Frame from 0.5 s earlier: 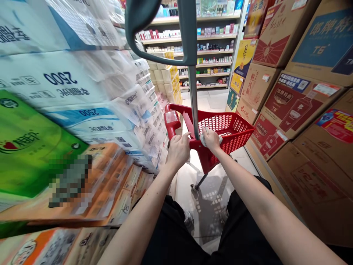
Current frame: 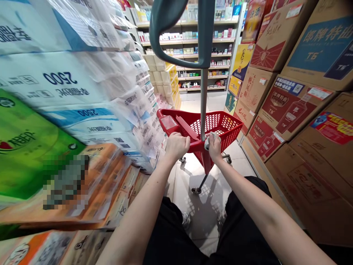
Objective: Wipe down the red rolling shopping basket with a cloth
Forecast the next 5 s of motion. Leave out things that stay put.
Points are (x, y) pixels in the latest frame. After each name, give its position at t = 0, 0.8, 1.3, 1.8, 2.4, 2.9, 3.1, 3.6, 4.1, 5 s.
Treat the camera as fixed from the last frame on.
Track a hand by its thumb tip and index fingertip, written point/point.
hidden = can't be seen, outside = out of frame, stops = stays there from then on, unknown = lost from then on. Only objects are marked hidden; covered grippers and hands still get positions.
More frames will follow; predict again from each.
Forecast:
pale gray cleaning cloth: (207, 143) (203, 138) (213, 143) (211, 140) (210, 136) (213, 132) (220, 144) (214, 121) (215, 110) (213, 136)
left hand: (190, 138)/(186, 147) (192, 137)/(189, 146) (196, 137)/(193, 146) (195, 136)/(193, 146) (200, 133)/(202, 132) (200, 134)/(202, 135) (201, 134)/(202, 136) (202, 135)/(203, 135) (202, 136)/(203, 136) (184, 124)/(186, 120)
right hand: (213, 135)/(207, 136) (201, 134)/(200, 129) (205, 148)/(214, 137) unknown

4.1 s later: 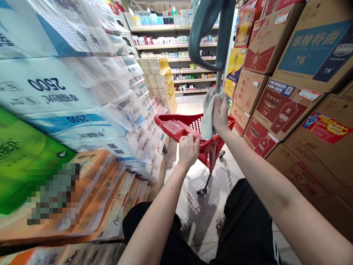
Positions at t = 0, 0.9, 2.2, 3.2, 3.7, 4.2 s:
red rolling shopping basket: (196, 132) (197, 132) (203, 132) (206, 133) (203, 133) (199, 132)
pale gray cleaning cloth: (209, 114) (209, 140) (212, 150) (226, 153) (222, 139) (210, 143)
left hand: (197, 140)/(198, 141) (179, 128)/(181, 124) (185, 128)/(186, 124) (191, 130)/(190, 134) (193, 131)/(188, 137) (197, 132)/(192, 140)
right hand: (218, 101)/(214, 98) (221, 136)/(216, 134) (202, 139)/(209, 149) (218, 127)/(221, 135) (207, 148)/(205, 137) (208, 136)/(206, 128)

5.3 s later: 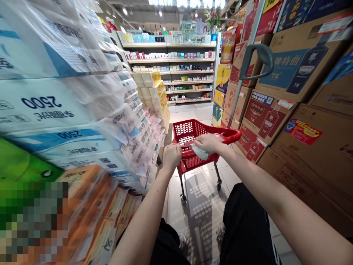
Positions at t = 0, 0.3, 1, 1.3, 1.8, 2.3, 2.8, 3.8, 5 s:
red rolling shopping basket: (194, 144) (195, 144) (196, 143) (196, 143) (196, 141) (197, 139) (198, 137) (188, 134) (193, 139)
pale gray cleaning cloth: (200, 151) (221, 144) (210, 147) (221, 140) (217, 137) (226, 138) (219, 135) (216, 130) (198, 144)
left hand: (179, 145)/(182, 153) (179, 147)/(182, 155) (186, 147)/(189, 155) (190, 149)/(192, 157) (187, 146)/(189, 155) (185, 146)/(186, 155) (187, 142)/(185, 148) (181, 138)/(176, 145) (184, 139)/(179, 148)
right hand: (196, 140)/(200, 145) (217, 133)/(219, 139) (206, 143)/(204, 136) (220, 131)/(218, 132) (216, 135)/(218, 129) (219, 127)/(223, 133) (220, 132)/(217, 129) (220, 123)/(216, 124) (194, 135)/(198, 139)

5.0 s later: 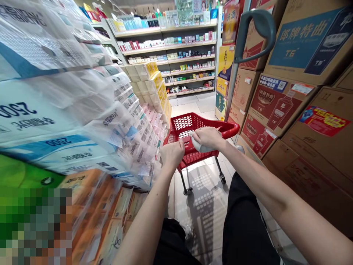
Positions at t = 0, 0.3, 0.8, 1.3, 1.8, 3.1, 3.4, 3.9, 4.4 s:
pale gray cleaning cloth: (199, 144) (202, 144) (202, 143) (204, 147) (216, 139) (213, 142) (213, 141) (222, 137) (218, 138)
left hand: (183, 140)/(178, 149) (185, 142)/(182, 151) (180, 147)/(183, 156) (184, 147)/(188, 154) (189, 148)/(191, 155) (191, 144)/(197, 148) (195, 144)/(199, 150) (202, 146)/(205, 151) (207, 143)/(208, 144)
right hand: (194, 134)/(199, 137) (195, 133)/(200, 137) (199, 134)/(203, 138) (198, 138)/(203, 142) (219, 134)/(214, 130) (210, 142)/(210, 145) (209, 137)/(213, 142) (218, 148)/(216, 147) (215, 138)/(216, 141)

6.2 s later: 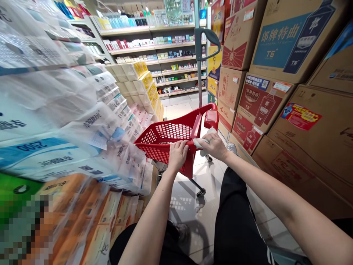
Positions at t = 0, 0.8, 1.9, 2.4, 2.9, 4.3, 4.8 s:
pale gray cleaning cloth: (203, 143) (218, 128) (217, 126) (212, 132) (208, 138) (201, 133) (200, 133)
left hand: (188, 147)/(189, 142) (197, 144)/(198, 139) (199, 145)/(198, 150) (188, 143)/(190, 150) (196, 142)/(194, 151) (193, 145)/(193, 152) (194, 146)/(194, 154)
right hand: (203, 144)/(197, 141) (218, 132)/(224, 125) (203, 121)/(206, 128) unknown

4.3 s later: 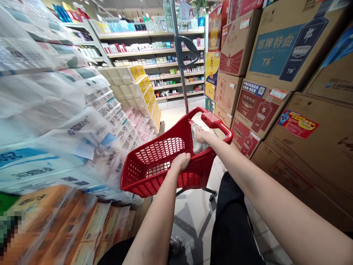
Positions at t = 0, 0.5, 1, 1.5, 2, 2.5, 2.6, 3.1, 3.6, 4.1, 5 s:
pale gray cleaning cloth: (197, 140) (196, 140) (194, 140) (199, 144) (213, 138) (215, 139) (215, 144) (214, 154) (208, 163) (211, 161) (214, 148)

